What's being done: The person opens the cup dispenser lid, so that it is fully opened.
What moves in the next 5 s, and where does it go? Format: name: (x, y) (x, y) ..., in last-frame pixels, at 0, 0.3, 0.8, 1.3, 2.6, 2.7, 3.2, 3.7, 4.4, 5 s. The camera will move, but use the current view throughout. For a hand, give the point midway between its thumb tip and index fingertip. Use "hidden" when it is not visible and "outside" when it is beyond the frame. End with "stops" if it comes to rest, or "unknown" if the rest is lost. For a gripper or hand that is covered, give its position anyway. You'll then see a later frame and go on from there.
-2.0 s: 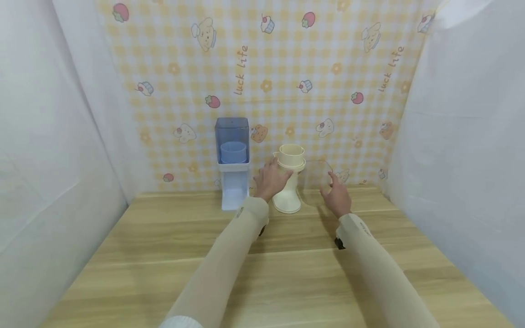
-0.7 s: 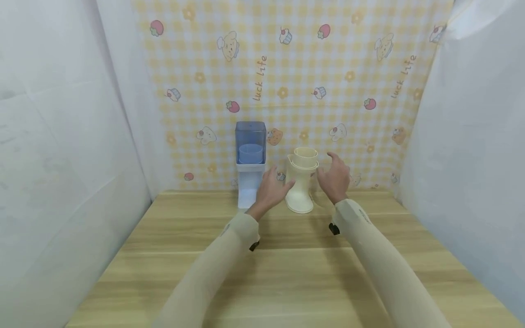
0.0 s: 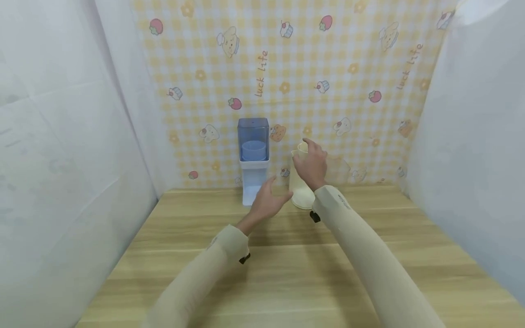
translucent blue-gray dispenser lid: (253, 139) (253, 139) (253, 139) (253, 139) (254, 139) (253, 140) (254, 141) (254, 143) (255, 149) (259, 156)
light blue cup dispenser body: (255, 176) (255, 176) (255, 176) (255, 176) (250, 178) (250, 179) (252, 180) (253, 182) (253, 188) (257, 197)
left hand: (282, 184) (287, 203) (278, 211) (273, 212) (265, 216) (264, 217) (264, 218) (263, 214) (253, 209) (242, 204)
right hand: (297, 146) (283, 143) (262, 134) (251, 132) (244, 131) (245, 131) (247, 132) (249, 134) (253, 139) (261, 146)

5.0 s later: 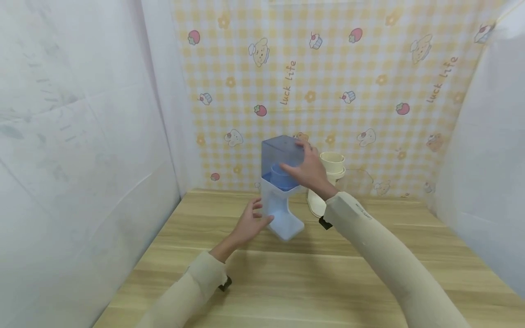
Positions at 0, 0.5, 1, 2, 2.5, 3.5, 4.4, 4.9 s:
translucent blue-gray dispenser lid: (283, 162) (290, 170) (295, 177) (304, 184) (312, 187) stops
light blue cup dispenser body: (278, 202) (284, 213) (289, 219) (297, 227) (300, 231) stops
left hand: (264, 208) (261, 206) (267, 206) (278, 211) (281, 212) (289, 207) stops
right hand: (286, 153) (296, 162) (304, 168) (317, 176) (324, 178) (316, 180) stops

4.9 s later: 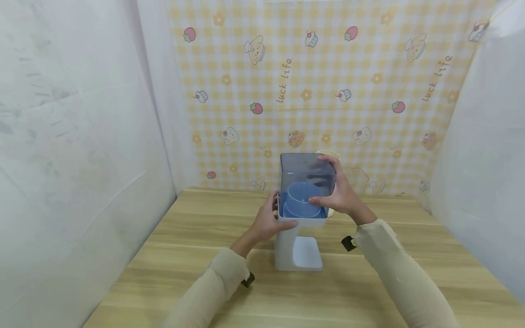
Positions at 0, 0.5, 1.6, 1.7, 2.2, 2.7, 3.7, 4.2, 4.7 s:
translucent blue-gray dispenser lid: (307, 185) (307, 186) (307, 185) (307, 185) (312, 181) (321, 171) (352, 167) (359, 175) (363, 190)
right hand: (311, 179) (313, 180) (313, 178) (314, 177) (320, 168) (333, 160) (371, 154) (376, 164) (377, 177)

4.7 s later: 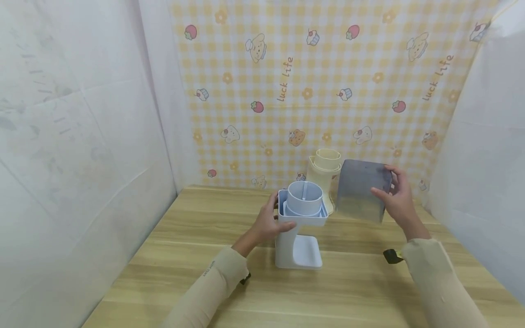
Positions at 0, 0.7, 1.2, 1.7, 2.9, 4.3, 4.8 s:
translucent blue-gray dispenser lid: (363, 190) (362, 207) (363, 216) (364, 219) (364, 212) stops
right hand: (377, 176) (376, 195) (376, 207) (381, 213) (382, 207) (386, 205) (393, 203)

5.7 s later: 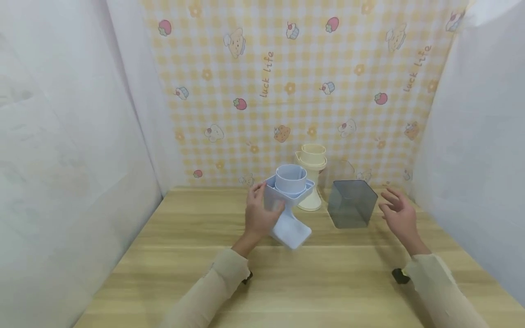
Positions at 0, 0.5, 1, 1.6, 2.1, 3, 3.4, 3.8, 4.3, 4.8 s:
light blue cup dispenser body: (287, 206) (293, 205) (300, 204) (308, 202) (314, 201) (317, 198) (316, 195) stops
left hand: (272, 191) (285, 189) (292, 187) (299, 187) (306, 187) (309, 184) (308, 183) (306, 184) (292, 191) (284, 198)
right hand: (383, 195) (382, 196) (382, 198) (382, 199) (382, 199) (379, 200) (379, 201) (374, 201) (357, 196) (333, 197)

